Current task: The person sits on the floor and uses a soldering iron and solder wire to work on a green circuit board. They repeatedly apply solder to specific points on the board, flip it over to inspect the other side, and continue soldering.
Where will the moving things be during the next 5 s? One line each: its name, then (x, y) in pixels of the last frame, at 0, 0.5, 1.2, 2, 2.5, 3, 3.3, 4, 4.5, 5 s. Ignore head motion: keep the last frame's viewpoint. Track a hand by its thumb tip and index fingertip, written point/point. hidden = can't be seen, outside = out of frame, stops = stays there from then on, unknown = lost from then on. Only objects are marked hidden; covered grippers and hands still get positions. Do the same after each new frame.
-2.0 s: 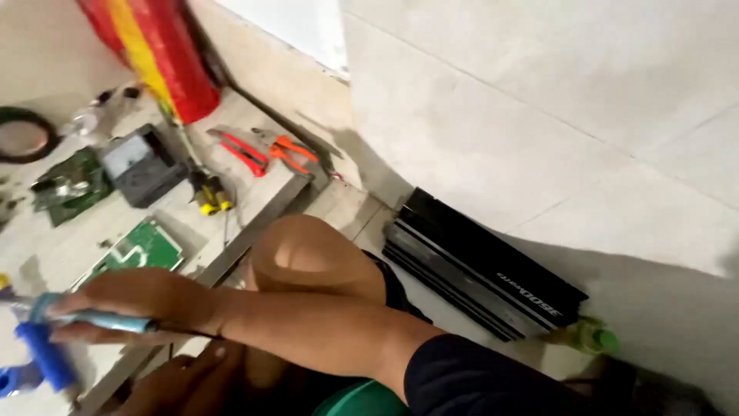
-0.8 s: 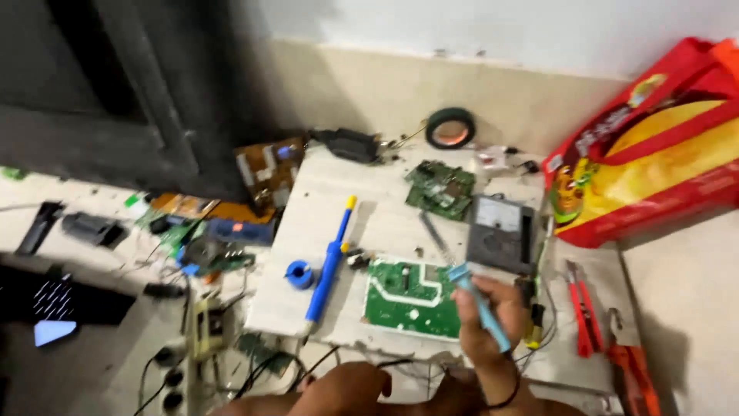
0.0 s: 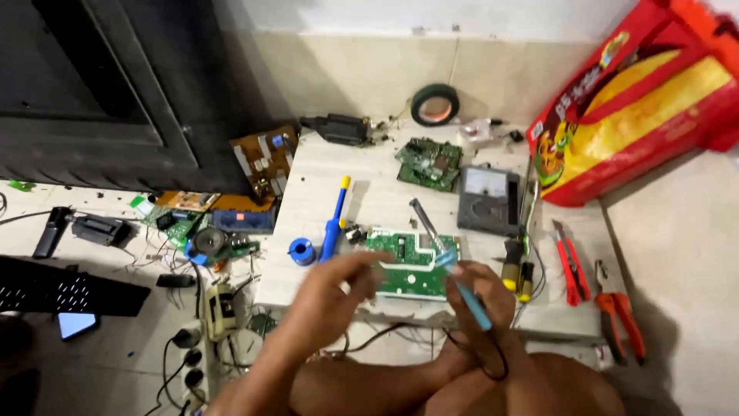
light blue soldering iron: (448, 261) (424, 266) (417, 298) (398, 296) (431, 290) (430, 289) (446, 277) (448, 274) (447, 276) (439, 277)
right hand: (447, 281)/(453, 267) (425, 283)/(429, 282) (424, 321)/(422, 302) (410, 323)/(398, 309) (438, 311)/(446, 297) (439, 311)/(446, 299) (463, 299)/(461, 281) (471, 282)/(463, 274) (463, 290)/(464, 280) (454, 298)/(458, 283)

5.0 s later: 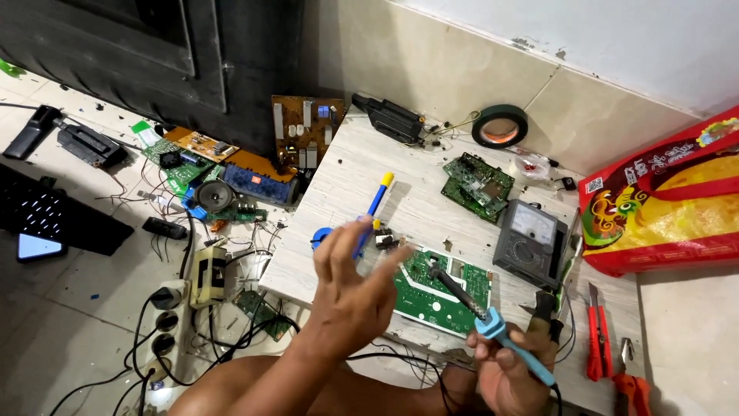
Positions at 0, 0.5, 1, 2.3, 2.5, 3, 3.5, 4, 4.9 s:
light blue soldering iron: (491, 325) (497, 328) (543, 331) (558, 326) (559, 328) (563, 344) (547, 314) (546, 293) (593, 294)
green circuit board with white border: (441, 292) (441, 292) (441, 292) (441, 292) (441, 292) (441, 292) (441, 292) (441, 292) (501, 313)
left hand: (389, 272)/(414, 252) (388, 260)/(383, 258) (383, 262)/(375, 254) (388, 267)/(383, 260) (389, 268)/(384, 261) (389, 269)/(384, 262) (382, 256)/(380, 249) (388, 284)/(380, 267) (426, 311)/(436, 314)
right hand: (503, 354)/(515, 340) (509, 357)/(523, 339) (576, 350)/(559, 335) (582, 339)/(574, 346) (584, 339)/(569, 346) (592, 358)/(576, 358) (579, 329)/(557, 332) (570, 313)/(555, 299) (623, 335)/(610, 309)

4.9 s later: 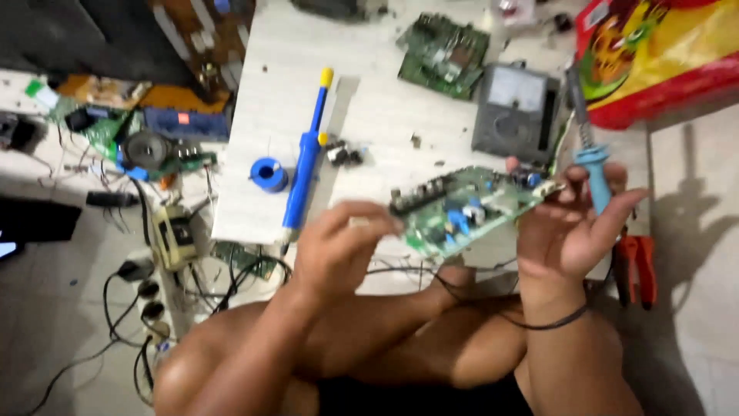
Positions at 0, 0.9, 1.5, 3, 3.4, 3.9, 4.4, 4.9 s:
green circuit board with white border: (473, 208) (480, 218) (478, 209) (470, 189) (475, 193) (477, 199) (477, 200) (478, 217)
left hand: (384, 226)/(397, 227) (399, 266)/(411, 262) (406, 246)/(413, 249) (428, 258)/(404, 213) (428, 261)/(400, 211) (428, 257)/(396, 209) (420, 255)/(412, 221) (420, 256)/(423, 242)
right hand: (629, 199)/(612, 171) (576, 197)/(629, 170) (574, 194)/(622, 165) (567, 198)/(623, 166) (565, 197)/(624, 169) (566, 196)/(627, 170) (569, 196)/(628, 170) (558, 195)/(614, 169)

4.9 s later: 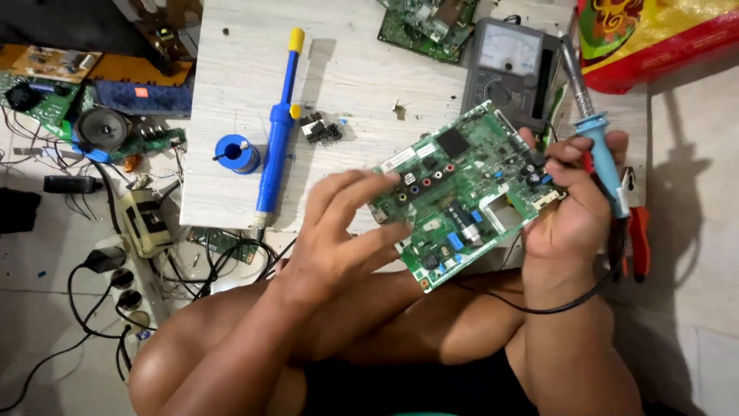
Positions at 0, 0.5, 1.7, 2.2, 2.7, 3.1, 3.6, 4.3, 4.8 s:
light blue soldering iron: (592, 127) (604, 124) (504, 140) (557, 157) (542, 159) (572, 176) (449, 228) (453, 186) (449, 204)
green circuit board with white border: (465, 195) (471, 196) (414, 190) stops
blue solder wire spool: (237, 154) (237, 154) (237, 154) (237, 154) (239, 152) (312, 203) (372, 266) (296, 191) (316, 191)
left hand: (400, 244)/(404, 227) (397, 230)/(409, 212) (359, 197)/(347, 183) (244, 155)/(225, 127) (251, 160)/(237, 127) (299, 199)/(316, 166) (409, 270)/(394, 265) (322, 182)/(311, 183) (337, 184)/(327, 181)
right hand: (552, 169)/(614, 138) (580, 161)/(619, 143) (529, 157)/(522, 137) (589, 170)/(561, 179) (576, 163)/(549, 173) (592, 203)/(591, 185) (422, 275)/(444, 259) (469, 208)/(469, 190) (466, 210)/(464, 204)

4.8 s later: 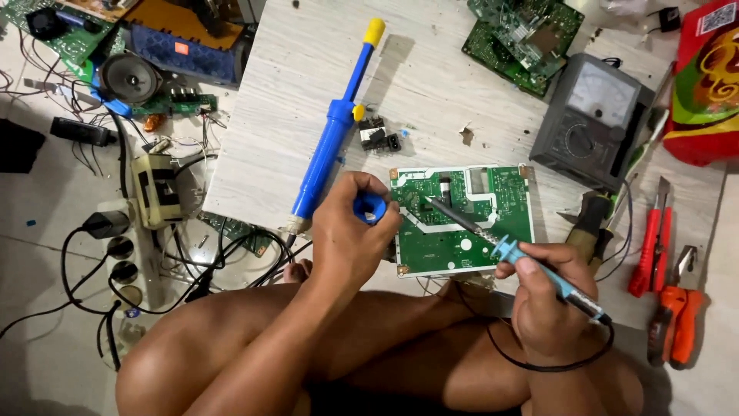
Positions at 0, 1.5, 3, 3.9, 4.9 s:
right hand: (526, 262)/(522, 253) (515, 258)/(512, 249) (512, 258)/(512, 248) (513, 259)/(511, 247) (507, 259)/(506, 249)

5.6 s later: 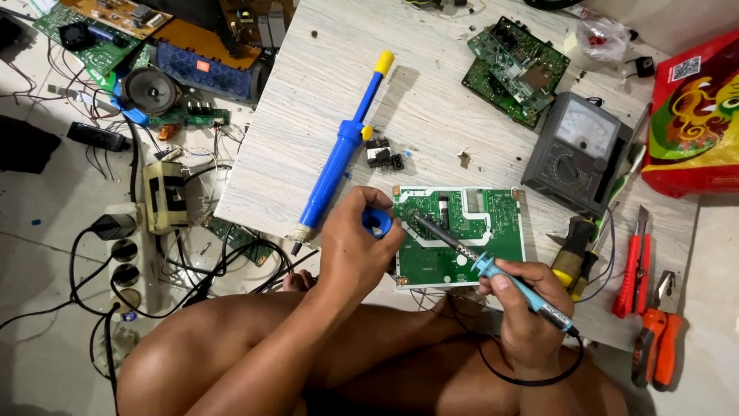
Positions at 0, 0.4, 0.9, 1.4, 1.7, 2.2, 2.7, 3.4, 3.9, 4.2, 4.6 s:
light blue soldering iron: (485, 266) (485, 266) (485, 267) (484, 266) (506, 268) (559, 260) (459, 275) (467, 283) (469, 301) (497, 319) (509, 315)
green circuit board with white border: (458, 236) (458, 236) (458, 236) (458, 236) (458, 236) (462, 236) (477, 244) (478, 254) (465, 260) (445, 256) (440, 258)
blue solder wire spool: (376, 222) (375, 221) (369, 216) (368, 199) (367, 202) (360, 208) stops
left hand: (396, 220)/(389, 211) (395, 219)/(387, 208) (393, 211)/(379, 202) (378, 204)/(376, 179) (383, 206)/(375, 178) (399, 253)/(392, 236) (430, 276)/(413, 242) (409, 256)/(430, 259) (417, 249)/(427, 253) (399, 244)/(401, 261) (383, 240)/(394, 257)
right hand: (497, 276)/(499, 265) (497, 277)/(499, 265) (497, 276)/(499, 265) (497, 275)/(497, 265) (521, 282)/(521, 270) (573, 287)/(572, 264) (426, 322)/(448, 298) (433, 314)/(453, 310) (429, 339)/(456, 329) (484, 367)/(491, 334) (524, 333)/(523, 321)

